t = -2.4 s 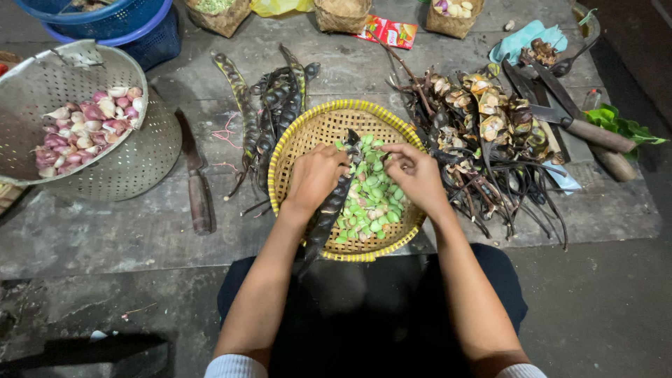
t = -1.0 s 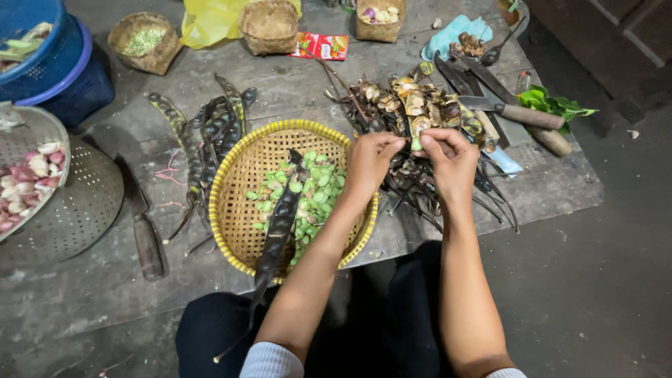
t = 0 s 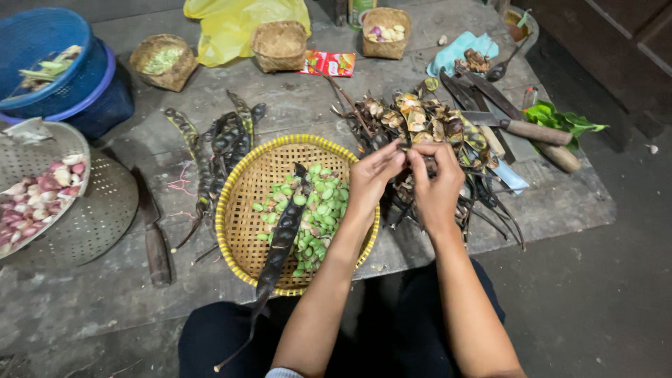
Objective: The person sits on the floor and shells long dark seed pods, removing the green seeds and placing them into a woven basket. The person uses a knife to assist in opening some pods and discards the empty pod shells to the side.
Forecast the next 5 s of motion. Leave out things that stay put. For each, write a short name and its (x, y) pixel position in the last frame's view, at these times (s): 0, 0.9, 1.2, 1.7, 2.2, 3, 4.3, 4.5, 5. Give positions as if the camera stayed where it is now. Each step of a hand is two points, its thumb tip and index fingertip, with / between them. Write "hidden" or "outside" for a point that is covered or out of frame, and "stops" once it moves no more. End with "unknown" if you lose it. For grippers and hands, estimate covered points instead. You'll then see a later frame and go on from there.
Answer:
green seed: (405, 149) (396, 161) (394, 164) (384, 157) (382, 167) (374, 165) (360, 173) (363, 172) (362, 182)
left hand: (399, 161)/(398, 144) (389, 171)/(393, 158) (385, 173)/(388, 160) (376, 171)/(379, 157) (377, 170)/(379, 160) (359, 177)/(371, 160) (362, 180)/(366, 159) (358, 173)/(360, 162) (359, 175)/(361, 170)
right hand: (414, 152)/(417, 149) (397, 170)/(402, 159) (392, 173)/(400, 164) (389, 164)/(393, 153) (391, 164)/(386, 159) (385, 166)/(375, 162) (399, 155)/(398, 149) (392, 160)/(394, 147) (376, 168)/(371, 172)

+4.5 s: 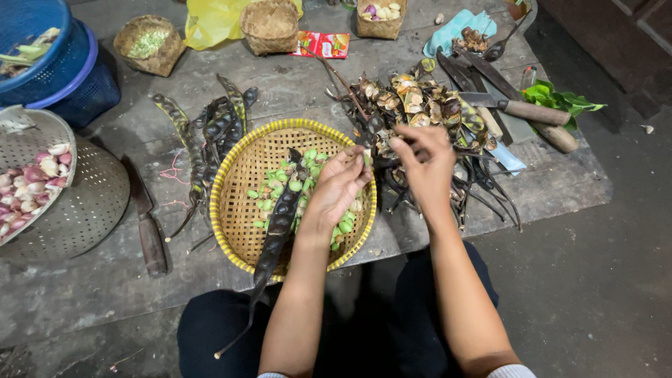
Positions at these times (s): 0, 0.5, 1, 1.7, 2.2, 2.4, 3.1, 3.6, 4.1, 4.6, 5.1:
long dark seed pod: (280, 223) (280, 223) (280, 223) (280, 223) (280, 223) (280, 223) (308, 218) (303, 222) (289, 225) (281, 226) (248, 250)
yellow-rimmed woven basket: (293, 200) (293, 200) (293, 200) (294, 201) (271, 207) stops
green seed: hidden hidden hidden hidden hidden hidden (283, 180) (285, 182) (283, 177) (303, 179) (312, 172)
left hand: (361, 158)/(364, 146) (362, 160)/(365, 155) (334, 177)/(337, 162) (236, 199)/(243, 182) (200, 214)/(212, 187) (206, 217)/(217, 192) (283, 188)/(285, 181) (284, 188)/(286, 180) (287, 190)/(288, 178) (288, 191)/(283, 181) (288, 184)/(272, 163)
right hand: (397, 145)/(400, 131) (380, 153)/(375, 157) (401, 143)/(408, 145) (381, 146)/(390, 148) (368, 158)/(360, 156) (357, 163)/(343, 155) (286, 191)/(281, 173) (288, 191)/(282, 173) (290, 189)/(286, 172) (306, 181)/(305, 173) (318, 171)/(314, 165)

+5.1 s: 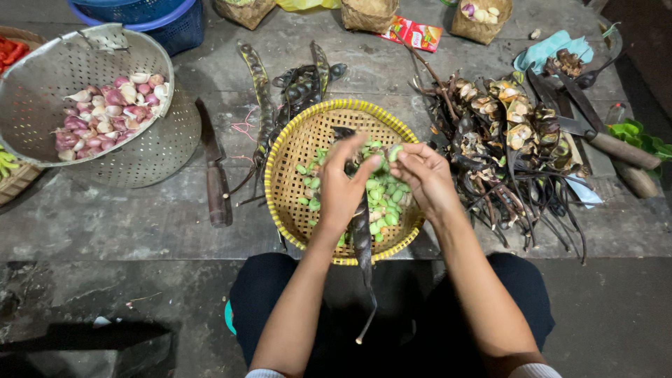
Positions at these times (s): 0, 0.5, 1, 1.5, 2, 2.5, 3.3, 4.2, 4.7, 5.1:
long dark seed pod: (360, 214) (360, 214) (360, 214) (360, 214) (360, 214) (351, 203) (355, 198) (350, 204) (357, 202) (357, 202)
green seed: (395, 153) (388, 155) (390, 168) (379, 155) hidden hidden hidden hidden hidden hidden
green seed: hidden hidden hidden hidden hidden hidden (369, 156) (371, 154) (385, 151) (375, 154)
left hand: (378, 160)/(366, 135) (386, 172)/(388, 156) (382, 175)/(387, 168) (372, 163)/(376, 152) (362, 157)/(363, 153) (348, 186)/(341, 174) (360, 158)/(351, 133) (366, 158)/(362, 149) (377, 159)/(376, 138) (370, 156)/(374, 142)
right hand: (402, 154)/(398, 147) (394, 167)/(398, 147) (398, 171)/(395, 158) (436, 145)/(425, 137) (473, 134)/(461, 122) (355, 183)/(358, 167) (376, 154)/(371, 146) (381, 155)/(375, 145) (398, 151)/(393, 145) (385, 162)/(381, 150)

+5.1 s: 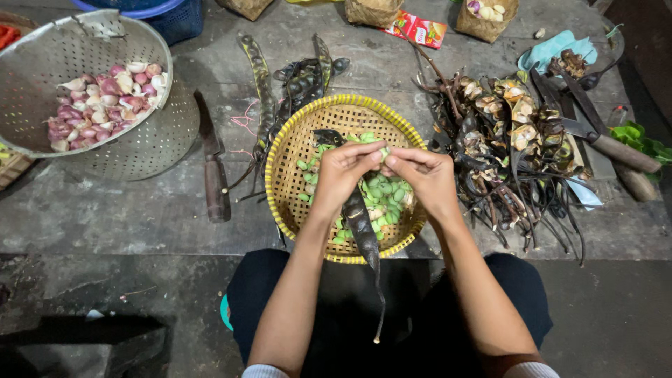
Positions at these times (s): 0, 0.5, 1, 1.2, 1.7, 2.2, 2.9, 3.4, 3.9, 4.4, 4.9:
green seed: (384, 153) (387, 165) (408, 154) (421, 152) (435, 158) (434, 162) (423, 151) (422, 151) (420, 152) (321, 151) (218, 185)
left hand: (379, 155)/(384, 142) (379, 165)/(385, 158) (397, 157)/(405, 149) (419, 162)/(421, 148) (430, 159)/(437, 149) (423, 168)/(431, 156) (416, 154)/(422, 142) (415, 153)/(419, 141) (412, 152)/(416, 143) (319, 155)/(315, 152) (209, 179)/(217, 181)
right hand: (393, 162)/(390, 149) (401, 170)/(394, 164) (415, 161)/(415, 149) (428, 153)/(426, 148) (453, 152)/(452, 138) (437, 170)/(441, 150) (474, 154)/(489, 133) (429, 161)/(431, 148) (429, 161)/(428, 146) (391, 165)/(396, 141) (215, 179)/(220, 159)

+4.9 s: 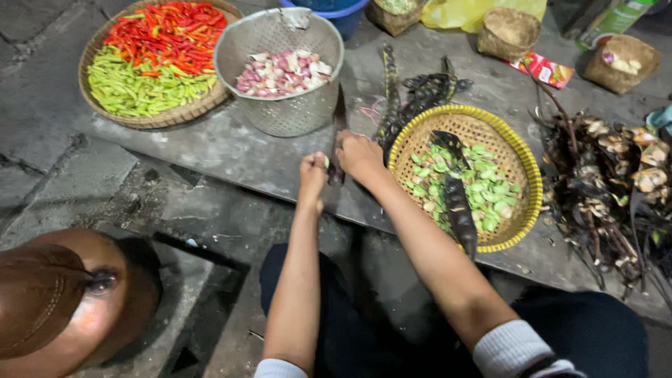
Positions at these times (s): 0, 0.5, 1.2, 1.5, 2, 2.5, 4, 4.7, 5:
long knife with wooden handle: (340, 136) (359, 123) (501, 123) (539, 138) (562, 143) (566, 150) (568, 161) (593, 174) (568, 169)
green seed: (326, 162) (337, 145) (455, 117) (520, 129) (549, 144) (548, 148) (562, 151) (554, 159) (548, 162)
left hand: (321, 154)/(325, 158) (331, 139)/(335, 139) (442, 119)/(448, 106) (510, 132)/(512, 125) (543, 149)/(541, 144) (541, 151)/(541, 147) (557, 160)/(565, 146) (552, 163)/(555, 153) (547, 168)/(560, 159)
right hand: (337, 150)/(344, 136) (350, 138)/(372, 120) (491, 156)/(514, 121) (540, 166)/(558, 136) (570, 168)/(560, 149) (573, 171)/(562, 149) (576, 178)/(575, 150) (592, 178)/(604, 164) (568, 182)/(586, 151)

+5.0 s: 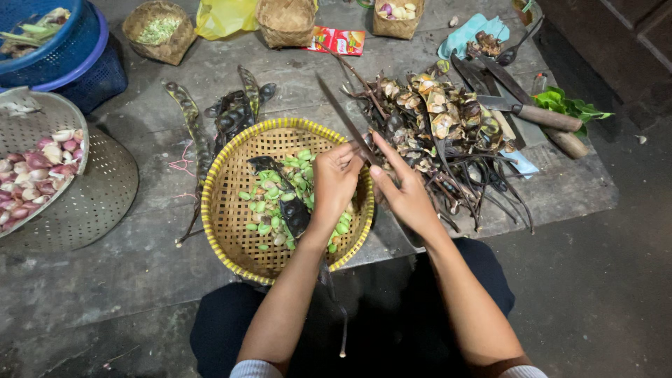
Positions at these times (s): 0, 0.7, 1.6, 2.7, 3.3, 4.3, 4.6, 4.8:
long dark seed pod: (295, 213) (295, 213) (295, 220) (321, 209) (325, 194) (312, 196) stops
long knife with wooden handle: (371, 155) (407, 148) (351, 164) (339, 142) (326, 147) (429, 125) (437, 127) (424, 131)
green seed: hidden hidden hidden (314, 187) (311, 176) (400, 142) (401, 139) (395, 135)
left hand: (361, 157)/(368, 142) (361, 148)/(363, 134) (294, 201)/(278, 202) (308, 178)/(304, 175) (309, 175)/(301, 165) (362, 146)/(358, 121) (399, 151)/(401, 130) (394, 146)/(394, 127)
right hand: (373, 171)/(375, 133) (406, 145)/(407, 130) (349, 181)/(369, 143) (319, 175)/(338, 135) (312, 175)/(329, 128) (406, 147)/(427, 116) (413, 143)/(421, 118) (404, 140)/(415, 116)

